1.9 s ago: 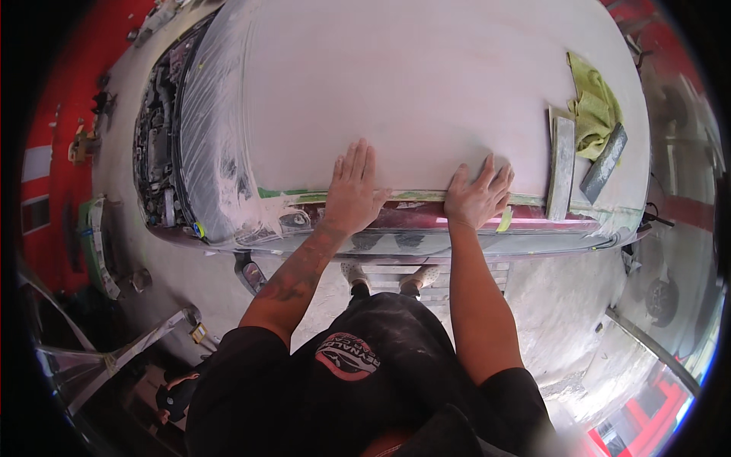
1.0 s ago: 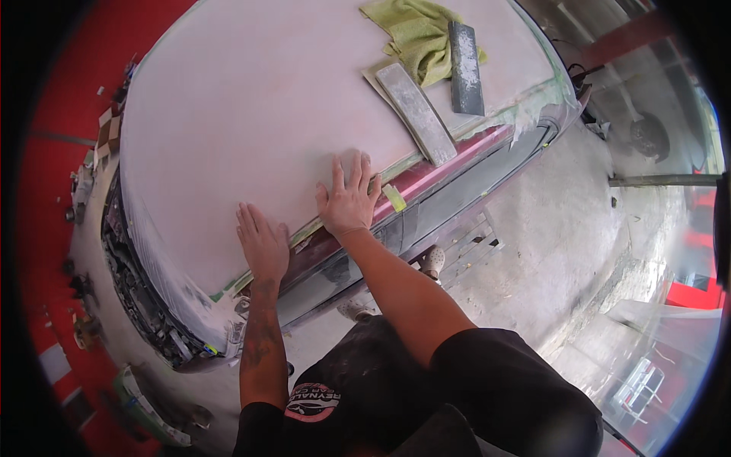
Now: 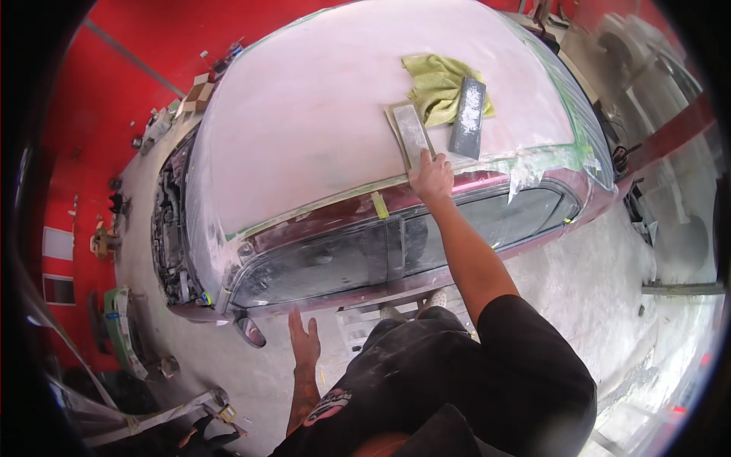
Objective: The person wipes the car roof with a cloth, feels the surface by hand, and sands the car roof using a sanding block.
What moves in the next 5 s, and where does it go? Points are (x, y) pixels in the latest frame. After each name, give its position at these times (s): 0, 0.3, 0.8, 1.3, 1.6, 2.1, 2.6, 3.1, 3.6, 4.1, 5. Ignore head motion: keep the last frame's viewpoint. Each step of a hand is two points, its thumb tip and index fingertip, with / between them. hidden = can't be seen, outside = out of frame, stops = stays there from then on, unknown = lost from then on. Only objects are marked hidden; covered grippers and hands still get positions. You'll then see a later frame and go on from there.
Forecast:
light gray sanding block with sandpaper: (413, 141) (414, 137) (419, 130) (339, 163) (325, 168) (311, 186) (302, 192) (284, 192) (272, 194) (269, 191) (307, 194)
right hand: (416, 173)/(424, 153) (414, 166)/(426, 146) (416, 155)/(429, 136) (371, 173)/(348, 159) (349, 177)/(328, 168) (330, 187)/(311, 185) (321, 189)/(299, 189) (299, 191)/(279, 191) (289, 193)/(270, 193) (288, 192)/(268, 194) (322, 191)/(299, 192)

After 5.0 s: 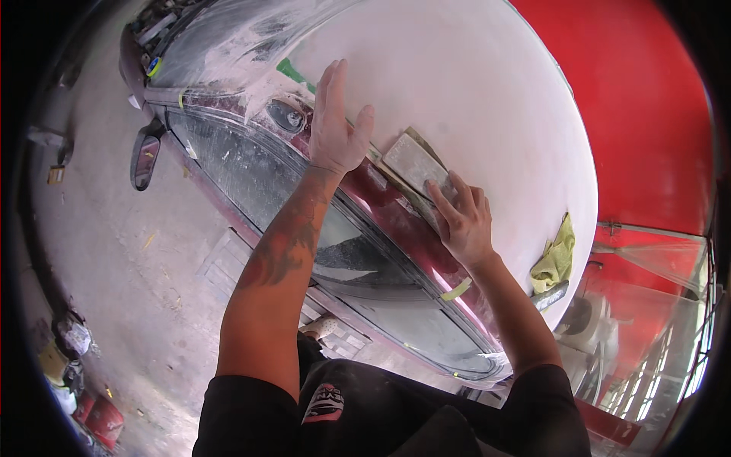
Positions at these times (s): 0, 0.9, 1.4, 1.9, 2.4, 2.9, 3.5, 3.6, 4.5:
light gray sanding block with sandpaper: (427, 177) (451, 147) (455, 169) (456, 161) (453, 150) (449, 151) (460, 101) (473, 73) (464, 120)
left hand: (367, 106)/(339, 61) (379, 116)/(352, 71) (388, 115)/(363, 70) (388, 112)/(364, 70) unknown
right hand: (436, 194)/(428, 166) (455, 177)/(458, 153) (462, 182)/(469, 159) (464, 178)/(468, 155) (461, 169)/(465, 146) (456, 174)/(458, 149) (461, 133)/(464, 108) (467, 102)/(472, 81) (469, 158)/(470, 129)

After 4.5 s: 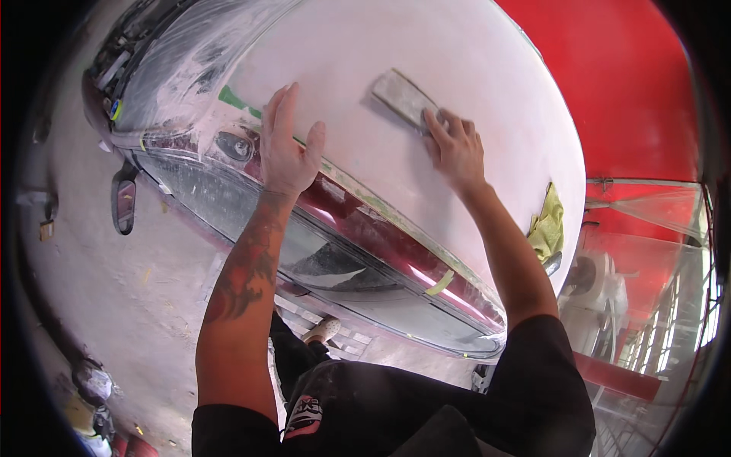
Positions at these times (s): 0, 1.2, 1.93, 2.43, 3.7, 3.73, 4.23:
light gray sanding block with sandpaper: (418, 109) (380, 163) (392, 182) (383, 175) (333, 152) (344, 156) (337, 152)
left hand: (321, 123)/(295, 86) (312, 121)/(288, 85) (311, 117)/(281, 80) (284, 119)/(250, 88) (260, 132)/(226, 103) (264, 129)/(229, 99) (274, 127)/(236, 94)
right hand: (431, 147)/(426, 116) (405, 202)/(390, 178) (406, 212)/(390, 190) (398, 205)/(380, 182) (351, 169)/(325, 146) (363, 177)/(335, 154) (357, 174)/(329, 153)

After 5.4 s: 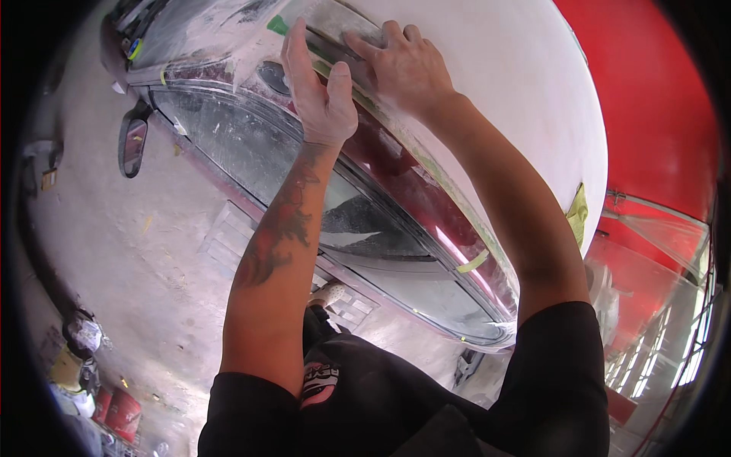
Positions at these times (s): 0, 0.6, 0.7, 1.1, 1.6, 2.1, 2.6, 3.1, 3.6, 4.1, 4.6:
light gray sanding block with sandpaper: (356, 48) (407, 90) (447, 170) (465, 79) (472, 88) (508, 113) (500, 127) (489, 168) (447, 168) (432, 151) (420, 103)
left hand: (343, 66)/(296, 24) (335, 64)/(305, 23) (338, 64)/(309, 23) (354, 60)/(331, 17) (367, 62)/(352, 20) (361, 62)/(346, 22) (353, 62)/(339, 23) (350, 58)/(335, 20) (352, 56)/(337, 17) (343, 52)/(330, 16) (352, 54)/(339, 17)
right hand: (373, 77)/(357, 48) (427, 131)/(413, 102) (453, 200)/(445, 172) (469, 122)/(468, 94) (476, 130)/(478, 103) (502, 149)/(509, 127) (493, 163)/(504, 142) (491, 203)/(493, 181) (459, 208)/(454, 184) (448, 193)/(438, 169) (428, 144)/(411, 116)

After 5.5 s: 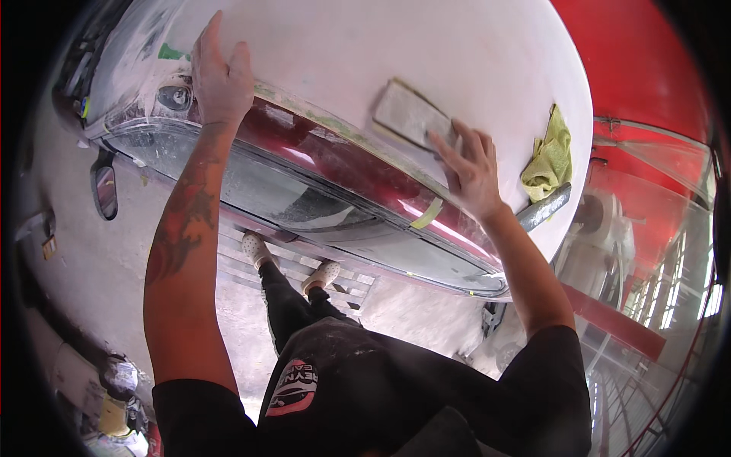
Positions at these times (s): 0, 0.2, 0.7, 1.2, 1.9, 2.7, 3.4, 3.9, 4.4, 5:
light gray sanding block with sandpaper: (423, 126) (432, 31) (440, 45) (405, 40) (399, 119) (373, 38) (371, 23) (414, 13) (353, 14) (323, 3)
left hand: (243, 42)/(223, 12) (245, 43)/(226, 13) (243, 42)/(225, 15) (246, 43)/(226, 14) (241, 46)/(223, 16) (250, 47)/(226, 11) (254, 47)/(231, 15) (253, 47)/(231, 16) (264, 42)/(237, 8) (261, 46)/(233, 11)
right hand: (443, 150)/(432, 124) (436, 68)/(431, 39) (444, 86)/(442, 61) (415, 83)/(405, 56) (429, 151)/(406, 127) (396, 69)/(375, 44) (404, 59)/(384, 29) (427, 45)/(417, 19) (358, 36)/(352, 10) (318, 33)/(312, 6)

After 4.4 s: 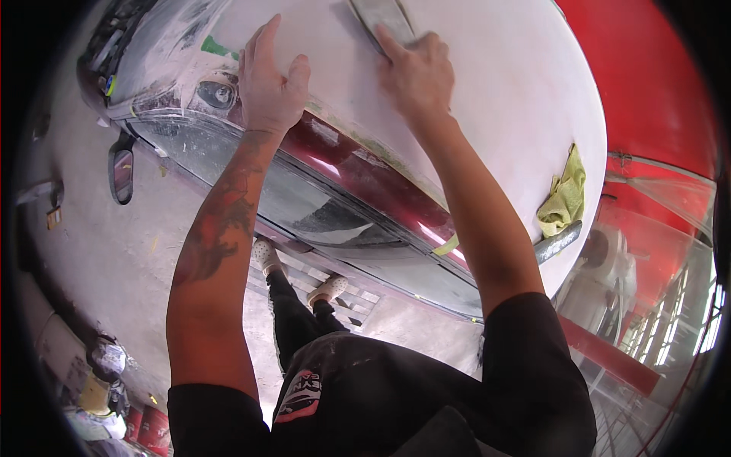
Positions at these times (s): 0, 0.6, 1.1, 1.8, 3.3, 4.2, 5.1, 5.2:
light gray sanding block with sandpaper: (392, 39) (365, 24) (460, 99) (442, 83) (515, 154) (371, 30) (387, 50) (385, 49)
left hand: (306, 55)/(282, 16) (302, 59)/(278, 18) (299, 59)/(276, 19) (299, 53)/(275, 14) (285, 58)/(267, 20) (301, 57)/(280, 17) (294, 62)/(266, 20) (294, 62)/(266, 21)
right hand: (395, 62)/(391, 34) (357, 53)/(353, 25) (442, 117)/(446, 87) (463, 122)/(452, 90) (495, 158)/(507, 135) (366, 48)/(367, 31) (384, 60)/(385, 34) (383, 61)/(386, 36)

